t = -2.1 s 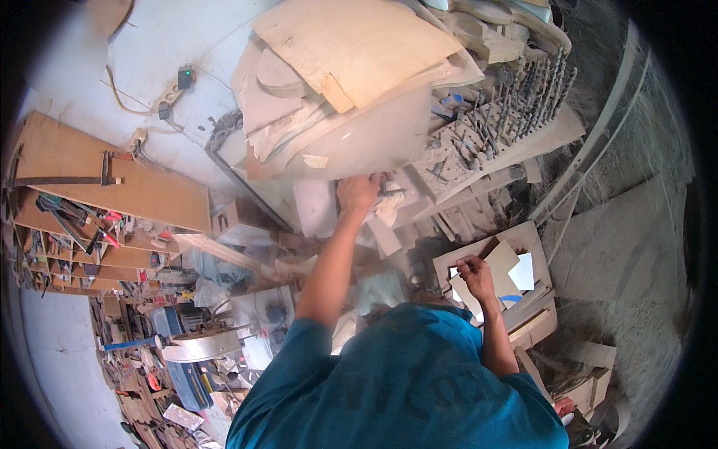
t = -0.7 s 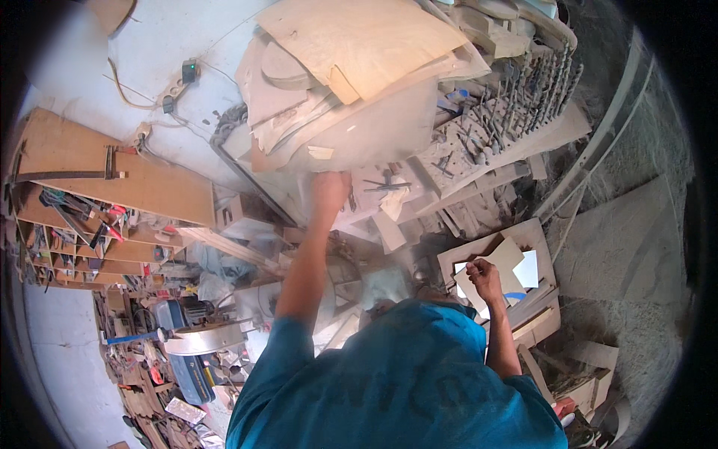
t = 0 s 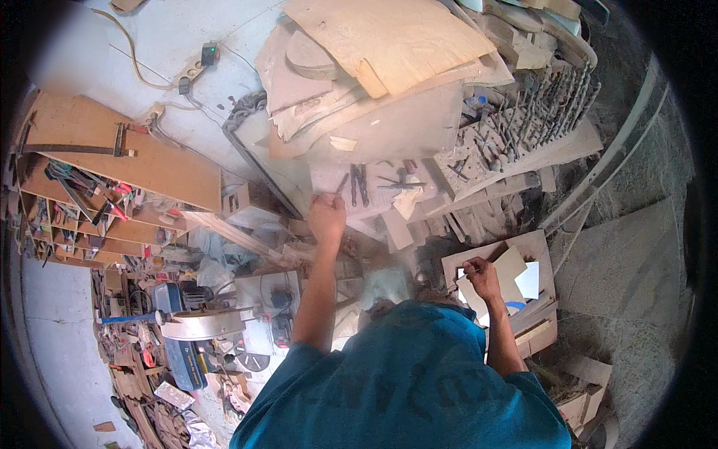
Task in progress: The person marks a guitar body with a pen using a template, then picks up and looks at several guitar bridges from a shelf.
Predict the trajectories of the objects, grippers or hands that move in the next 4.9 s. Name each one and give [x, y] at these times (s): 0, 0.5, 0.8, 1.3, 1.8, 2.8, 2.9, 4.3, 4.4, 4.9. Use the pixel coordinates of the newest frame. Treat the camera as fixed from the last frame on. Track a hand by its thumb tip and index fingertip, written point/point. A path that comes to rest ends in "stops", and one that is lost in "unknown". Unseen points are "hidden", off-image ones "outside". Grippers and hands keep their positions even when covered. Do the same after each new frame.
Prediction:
thin small drill bit: [458, 275] [459, 277] [458, 276] [461, 280] [473, 296] [479, 306] [481, 308] [481, 270] [487, 265] [490, 223]
short dark drill bit: [341, 185] [328, 220] [325, 240] [344, 182] [347, 190] stops
left hand: [338, 197]/[332, 200] [333, 213]/[330, 215] [330, 234]/[329, 236] [349, 179]/[342, 176] [363, 155]/[347, 148] [347, 145]/[341, 136] [343, 137]/[336, 131] [322, 201]/[322, 202] [325, 216]/[326, 218] [352, 314]/[348, 318]
right hand: [464, 262]/[466, 267] [467, 265]/[468, 269] [461, 262]/[462, 266] [465, 269]/[466, 272] [476, 286]/[474, 290] [483, 292]/[480, 297] [487, 294]/[483, 301] [481, 269]/[481, 272] [488, 261]/[488, 265] [486, 220]/[486, 224]

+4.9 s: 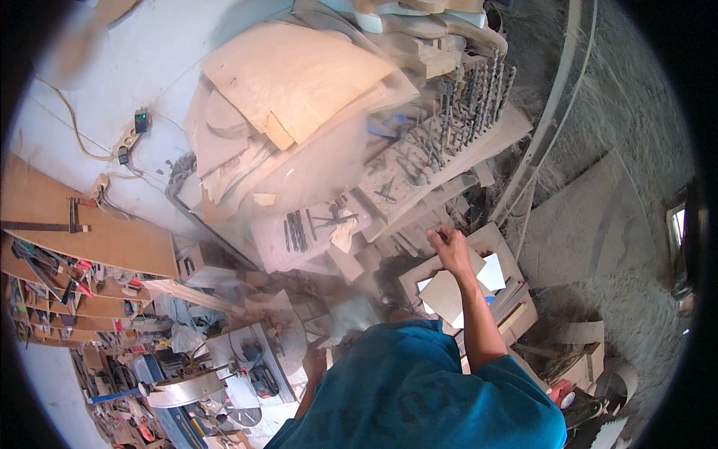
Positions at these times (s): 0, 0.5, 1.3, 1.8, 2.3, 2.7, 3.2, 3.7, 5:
thin small drill bit: [433, 233] [436, 219] [438, 217] [431, 187] [441, 223] [437, 241] [433, 245] [442, 237] [440, 240]
right hand: [428, 232]/[430, 236] [431, 218]/[433, 222] [435, 216]/[437, 218] [435, 189]/[437, 187] [438, 222]/[441, 222] [436, 240]/[438, 239] [430, 242]/[433, 241] [439, 236]/[441, 235] [439, 239]/[441, 239]

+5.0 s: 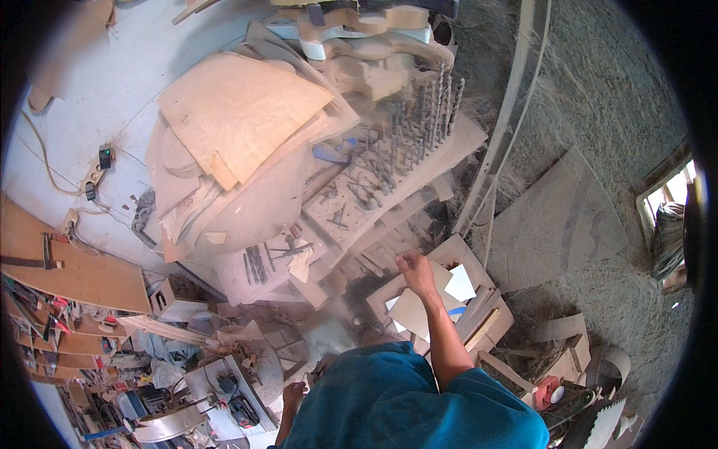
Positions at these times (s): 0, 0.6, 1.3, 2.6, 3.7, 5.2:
thin small drill bit: [399, 259] [398, 259] [395, 262] [391, 263] [390, 261] [391, 212]
right hand: [398, 259]/[400, 258] [396, 260]/[398, 259] [392, 260]/[394, 260] [387, 263]/[390, 262] [386, 260]/[389, 260] [390, 212]/[393, 210]

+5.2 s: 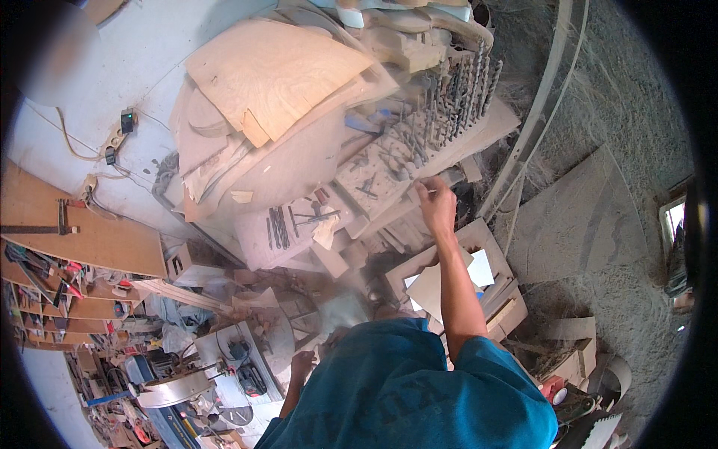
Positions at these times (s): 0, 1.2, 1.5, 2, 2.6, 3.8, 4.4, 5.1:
thin small drill bit: [421, 186] [407, 245] [402, 247] [392, 249] [374, 245] [306, 224] [311, 239] [314, 241]
left hand: [313, 352]/[313, 354] [318, 355]/[319, 354] [322, 361]/[321, 356] [322, 357]/[321, 355] [324, 363]/[322, 356] [325, 360]/[327, 358] [327, 362]/[328, 359] [323, 357]/[326, 356]
right hand: [420, 186]/[423, 184] [403, 244]/[406, 243] [399, 248]/[403, 246] [389, 251]/[392, 249] [371, 249]/[375, 247] [311, 226]/[316, 226] [311, 235]/[312, 240] [314, 230]/[309, 237]

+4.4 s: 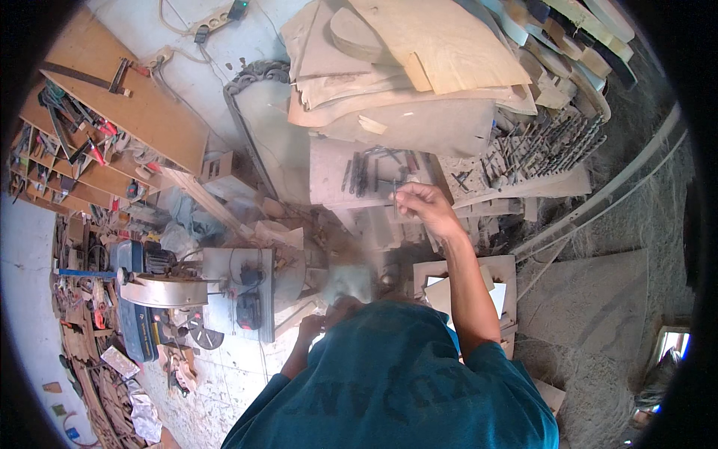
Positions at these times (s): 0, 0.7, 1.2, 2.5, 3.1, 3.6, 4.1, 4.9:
thin small drill bit: [395, 199] [398, 202] [411, 209] [384, 249] [371, 255] stops
left hand: [324, 322]/[326, 320] [323, 316]/[326, 316] [325, 319]/[324, 317] [341, 266]/[347, 267] [359, 242]/[361, 242] [359, 245]/[362, 244] [360, 246]/[363, 246] [361, 252]/[361, 249]
right hand: [397, 195]/[394, 201] [404, 192]/[395, 196] [414, 196]/[408, 196] [394, 240]/[392, 239] [378, 263]/[378, 258] [382, 259]/[381, 256] stops

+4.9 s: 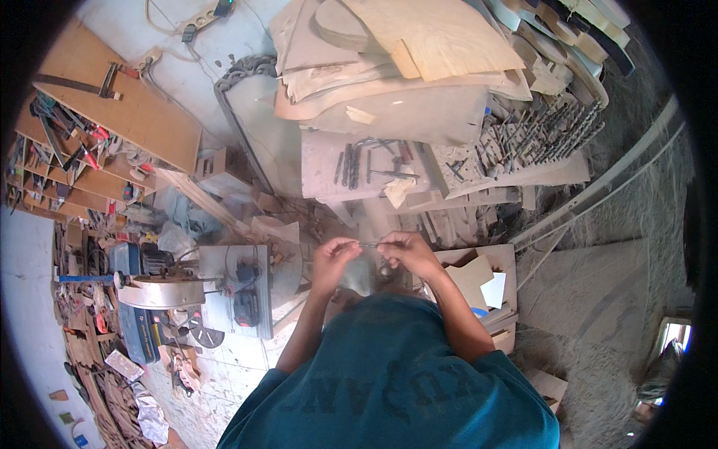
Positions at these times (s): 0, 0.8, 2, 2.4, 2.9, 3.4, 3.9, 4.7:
thin small drill bit: [369, 244] [371, 245] [377, 261] [372, 273] [340, 302] [322, 319] [325, 300] [292, 359]
left hand: [355, 245]/[356, 242] [359, 245]/[360, 246] [364, 265]/[365, 265] [359, 276]/[361, 276] [332, 307]/[334, 309] [315, 325]/[318, 327] [304, 363]/[309, 364] [310, 399]/[314, 397]
right hand: [380, 248]/[380, 249] [384, 243]/[383, 251] [386, 258]/[388, 265] [381, 264]/[381, 266] [347, 291]/[350, 297] [326, 307]/[330, 313] [321, 287]/[321, 294] [284, 360]/[287, 357]

